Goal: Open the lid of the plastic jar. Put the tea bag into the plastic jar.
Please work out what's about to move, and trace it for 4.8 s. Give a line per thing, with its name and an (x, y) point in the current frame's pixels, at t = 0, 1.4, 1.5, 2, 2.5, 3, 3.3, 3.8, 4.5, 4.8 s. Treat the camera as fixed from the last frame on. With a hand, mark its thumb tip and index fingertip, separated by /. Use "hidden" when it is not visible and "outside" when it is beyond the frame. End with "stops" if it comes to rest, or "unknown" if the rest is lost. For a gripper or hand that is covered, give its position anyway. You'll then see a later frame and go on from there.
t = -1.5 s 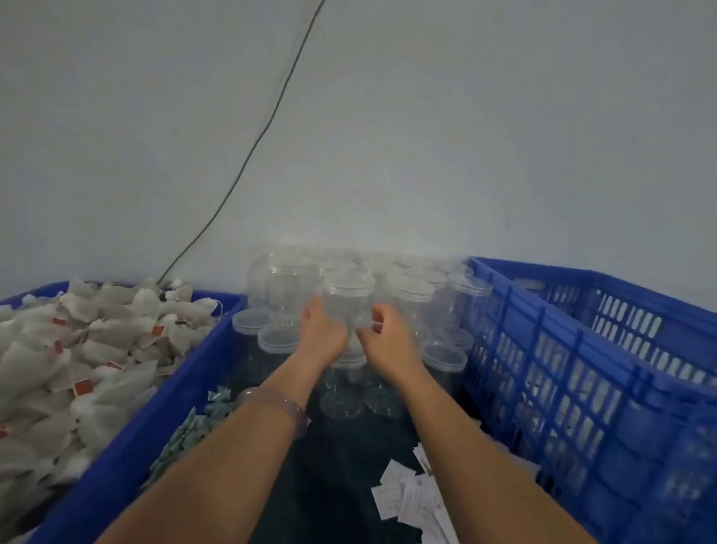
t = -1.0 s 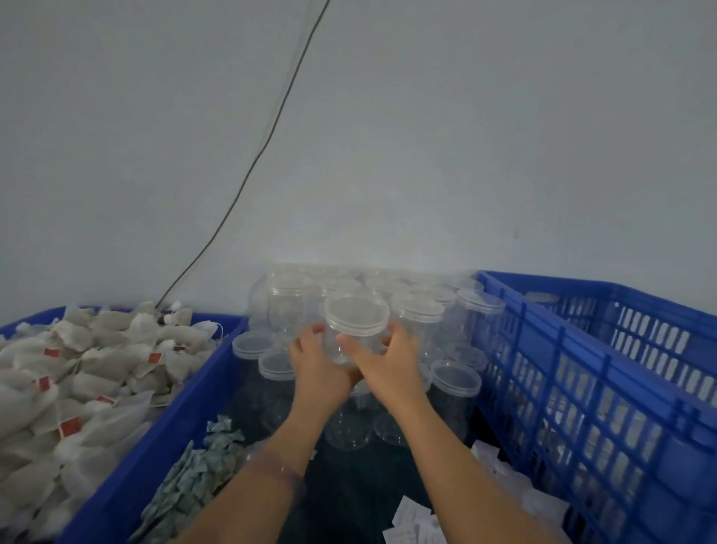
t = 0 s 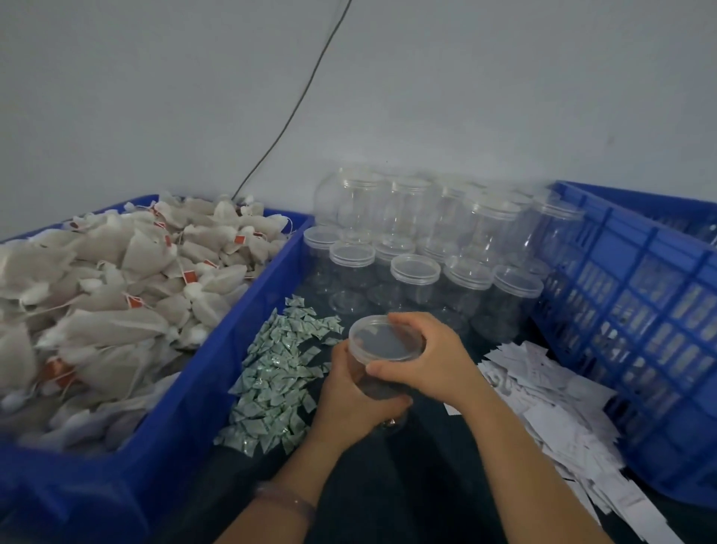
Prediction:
clear plastic jar: (382, 377) (366, 386) (365, 388) (364, 379) (362, 375) (351, 371) (332, 363) (341, 365) (331, 361) (330, 358)
clear round jar lid: (385, 339) (361, 340) (359, 340) (424, 313) (395, 356) (399, 363) stops
white tea bag with red tag: hidden hidden hidden hidden hidden hidden (185, 290) (348, 346) (326, 377) (325, 374)
white tea bag with red tag: hidden hidden hidden hidden hidden hidden hidden hidden (198, 257) (238, 200)
left hand: (408, 412)/(380, 349) (391, 412)/(364, 347) (389, 408)/(361, 345) (390, 417)/(355, 338) (391, 420)/(329, 318) (211, 288)/(232, 277) (198, 298)/(199, 299) (345, 339)/(346, 327) (231, 277)/(218, 271) (248, 198)/(241, 204)
right hand: (362, 370)/(383, 316) (323, 356)/(326, 292) (310, 362)/(335, 298) (429, 286)/(414, 284) (399, 359)/(423, 326) (323, 418)/(363, 332) (297, 403)/(340, 333) (302, 402)/(337, 334) (297, 416)/(349, 331) (296, 412)/(348, 330)

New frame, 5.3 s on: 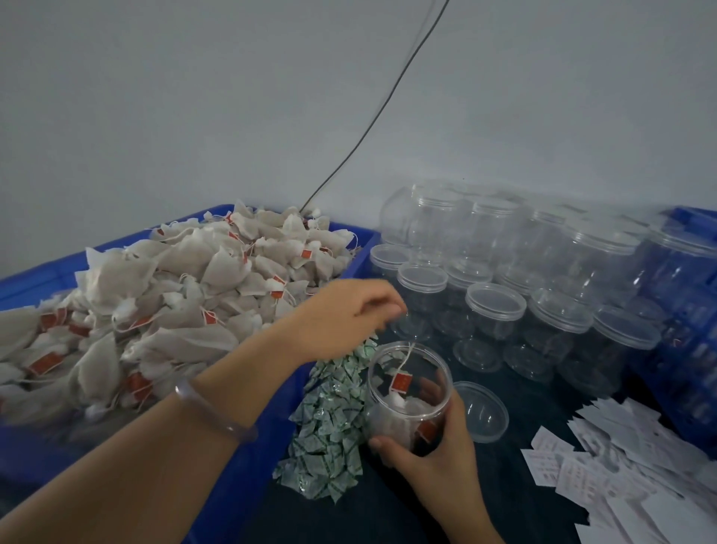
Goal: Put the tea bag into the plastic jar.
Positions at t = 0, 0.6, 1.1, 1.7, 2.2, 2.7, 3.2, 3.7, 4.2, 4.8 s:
clear plastic jar: (407, 402) (406, 404) (406, 404) (403, 405) (383, 376) (388, 388) (386, 395) (387, 395) (389, 399) (410, 405)
white tea bag with red tag: hidden (291, 266) (405, 395) (411, 416) hidden hidden hidden hidden hidden hidden
white tea bag with red tag: hidden hidden hidden (256, 320) (359, 268) (395, 385) (395, 390) (396, 390) hidden hidden
white tea bag with red tag: hidden hidden hidden hidden hidden hidden hidden (282, 327) (395, 371) (416, 399)
left hand: (397, 306)/(413, 307) (308, 276)/(297, 258) (432, 376)/(441, 358) (248, 329)/(252, 320) (361, 262)/(377, 233) (265, 356)/(286, 338) (271, 303)/(281, 289) (284, 329)/(280, 337) (404, 350)/(404, 338) (388, 352)/(446, 364)
right hand: (362, 456)/(430, 374) (364, 459)/(428, 378) (365, 457)/(418, 368) (364, 464)/(419, 382) (350, 430)/(401, 337) (354, 449)/(414, 357) (348, 452)/(410, 366) (351, 456)/(406, 359) (348, 446)/(401, 357) (370, 441)/(413, 374)

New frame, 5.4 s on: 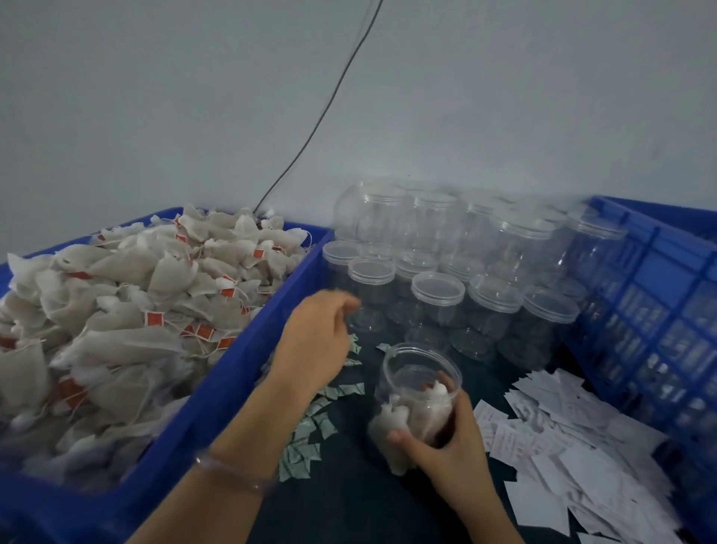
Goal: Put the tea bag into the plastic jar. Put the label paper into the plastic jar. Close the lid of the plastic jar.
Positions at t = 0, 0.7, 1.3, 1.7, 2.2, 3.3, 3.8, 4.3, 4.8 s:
clear plastic jar: (413, 406) (401, 400) (407, 397) (402, 398) (403, 397) (403, 397) (395, 389) (390, 388) (386, 388)
clear round jar lid: (414, 381) (414, 381) (414, 381) (414, 381) (414, 381) (414, 381) (428, 389) (421, 370) (409, 351)
white tea bag with red tag: (427, 409) (413, 404) (417, 394) (417, 398) (417, 395) (415, 396) (410, 387) (405, 388) hidden
small green sachet: hidden (358, 329) (412, 378) (413, 378) (415, 377) (414, 379) (405, 371) (400, 370) hidden
white label paper: (486, 431) (486, 431) (486, 431) (477, 429) (479, 411) (447, 333) (383, 363) (379, 363) (376, 365)
left hand: (337, 304)/(357, 294) (361, 329)/(356, 333) (439, 409)/(387, 324) (430, 426)/(392, 354) (435, 430)/(393, 350) (434, 429)/(396, 350) (427, 422)/(384, 345) (419, 421)/(379, 347) (422, 406)/(381, 340)
right hand: (383, 444)/(423, 375) (377, 445)/(415, 364) (381, 434)/(417, 365) (451, 415)/(466, 388) (460, 418)/(458, 426) (441, 342)/(444, 331) (441, 365)/(456, 351) (427, 372)/(437, 337) (391, 373)/(402, 352)

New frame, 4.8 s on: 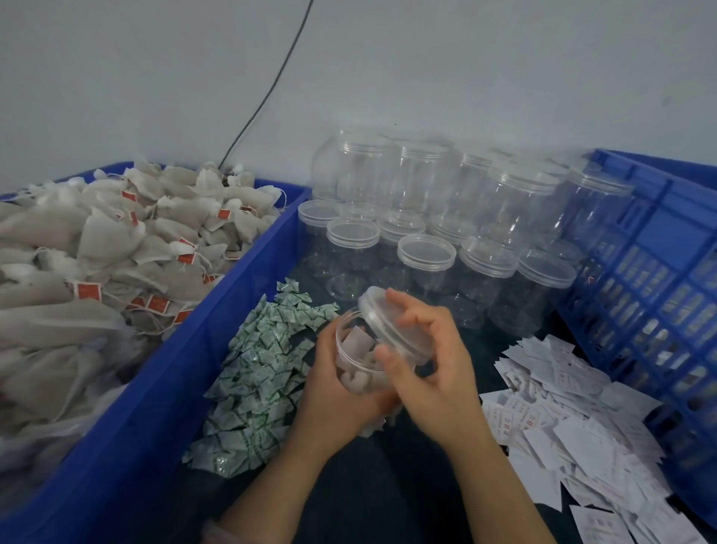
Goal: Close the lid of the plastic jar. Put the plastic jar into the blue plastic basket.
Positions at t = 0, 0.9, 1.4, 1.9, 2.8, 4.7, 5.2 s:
clear plastic jar: (370, 365) (364, 379) (364, 378) (364, 376) (371, 378) outside outside
clear round jar lid: (395, 324) (362, 337) (359, 334) (363, 335) (373, 344) outside outside
right hand: (375, 350)/(388, 326) (314, 358)/(315, 321) (320, 335)/(324, 311) (315, 344)/(355, 298) (329, 374)/(362, 320) outside outside

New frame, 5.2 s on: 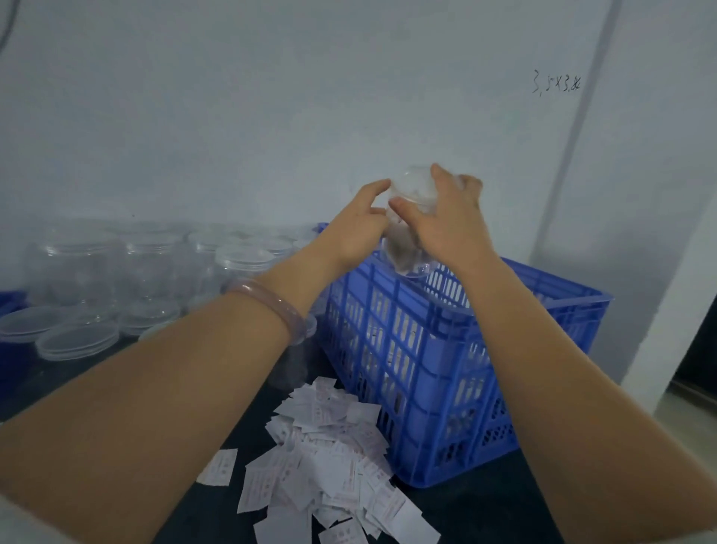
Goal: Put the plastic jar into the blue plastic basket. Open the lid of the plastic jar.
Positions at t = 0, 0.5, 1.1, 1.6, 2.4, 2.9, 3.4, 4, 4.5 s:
clear plastic jar: (412, 228) (400, 258) (375, 264) hidden hidden hidden hidden hidden hidden
clear round jar lid: (420, 185) (397, 233) hidden hidden hidden hidden hidden hidden hidden
clear plastic jar: (247, 286) (247, 286) (247, 286) (247, 286) (247, 286) (242, 283) (157, 368) (118, 472) (105, 475)
clear round jar lid: (248, 257) (248, 257) (248, 257) (248, 257) (248, 257) (245, 257) (179, 328) (132, 430) (124, 433)
right hand: (393, 197)/(434, 162) (376, 240)/(413, 228) (365, 243)/(367, 243) unknown

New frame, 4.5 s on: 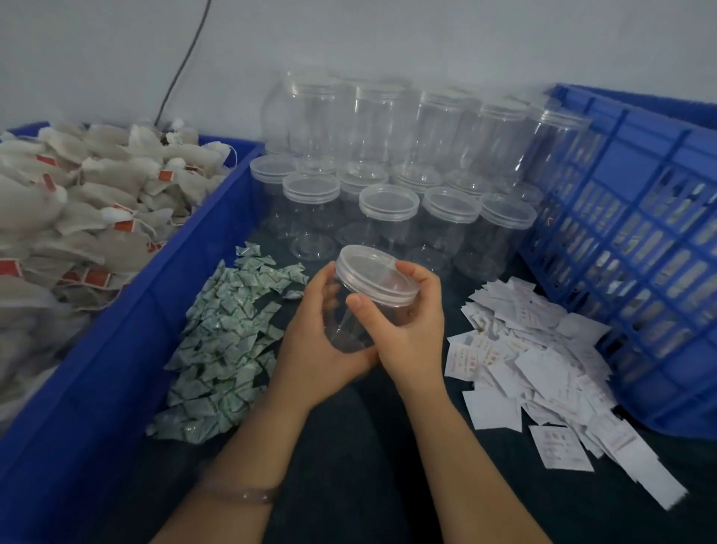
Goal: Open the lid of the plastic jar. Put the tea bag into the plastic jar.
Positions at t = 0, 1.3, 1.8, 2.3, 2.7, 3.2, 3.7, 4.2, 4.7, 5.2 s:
clear plastic jar: (364, 305) (382, 309) (377, 320) (377, 325) (375, 324) (377, 323) (355, 307) (324, 299) (253, 304) (252, 300)
clear round jar lid: (378, 274) (401, 280) (394, 284) (391, 281) (391, 281) (389, 276) (460, 287) (377, 328) stops
left hand: (393, 352)/(345, 260) (410, 359)/(367, 258) (398, 369)/(363, 276) (395, 367)/(361, 276) (395, 367)/(362, 277) (396, 364)/(359, 277) (384, 348)/(330, 259) (314, 292)/(292, 254) (135, 125)/(141, 119) (35, 157)/(31, 158)
right hand: (346, 302)/(389, 263) (365, 292)/(410, 245) (369, 315)/(417, 247) (391, 303)/(425, 247) (371, 311)/(423, 247) (381, 297)/(421, 249) (445, 281)/(479, 261) (370, 318)/(380, 260) (219, 366)/(266, 252) (197, 365)/(268, 250)

